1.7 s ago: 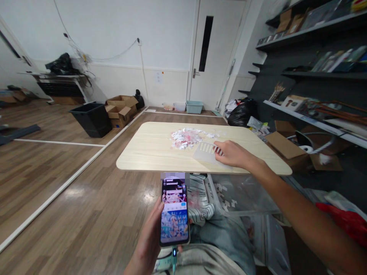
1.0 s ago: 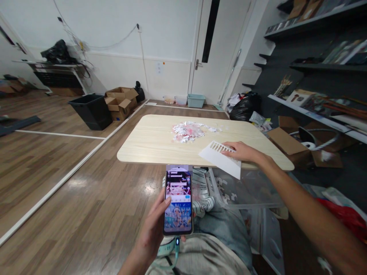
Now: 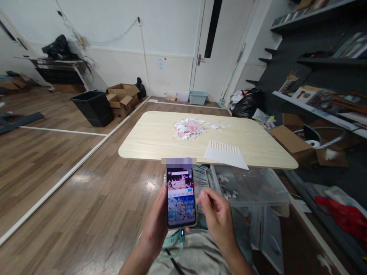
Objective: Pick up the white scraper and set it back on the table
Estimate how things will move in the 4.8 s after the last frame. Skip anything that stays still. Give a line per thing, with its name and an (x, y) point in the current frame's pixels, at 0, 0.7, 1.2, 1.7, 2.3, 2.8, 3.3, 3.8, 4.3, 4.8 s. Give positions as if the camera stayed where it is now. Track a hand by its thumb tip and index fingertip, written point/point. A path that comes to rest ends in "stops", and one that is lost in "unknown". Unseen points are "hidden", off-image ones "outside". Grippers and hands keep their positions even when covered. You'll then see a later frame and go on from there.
right hand: (200, 188)/(200, 206) (204, 185)/(202, 188) (192, 198)/(192, 183) (186, 203)/(193, 179) (187, 202)/(194, 178) (187, 203)/(194, 178) (185, 205)/(194, 178) (184, 207)/(193, 178) (184, 208)/(192, 175) (182, 210)/(194, 172)

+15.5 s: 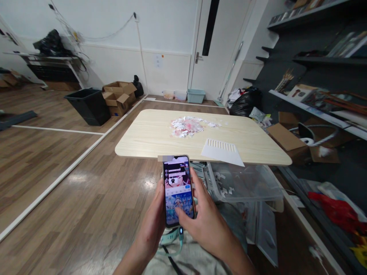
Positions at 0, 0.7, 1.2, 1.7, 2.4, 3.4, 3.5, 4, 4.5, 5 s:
right hand: (175, 209)/(189, 165) (182, 205)/(189, 167) (172, 198)/(190, 165) (175, 207)/(189, 165) (182, 203)/(190, 167) (182, 213)/(190, 168) (182, 213)/(190, 168) (180, 206)/(190, 168) (177, 197)/(190, 168) (179, 196)/(188, 168)

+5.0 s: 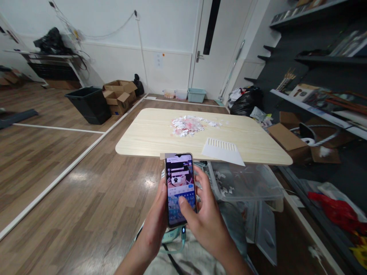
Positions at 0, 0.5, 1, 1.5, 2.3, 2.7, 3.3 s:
right hand: (180, 194)/(189, 166) (191, 183)/(190, 167) (188, 186)/(190, 168) (191, 184)/(190, 167) (182, 191)/(189, 166) (179, 187)/(188, 167) (186, 208)/(188, 167)

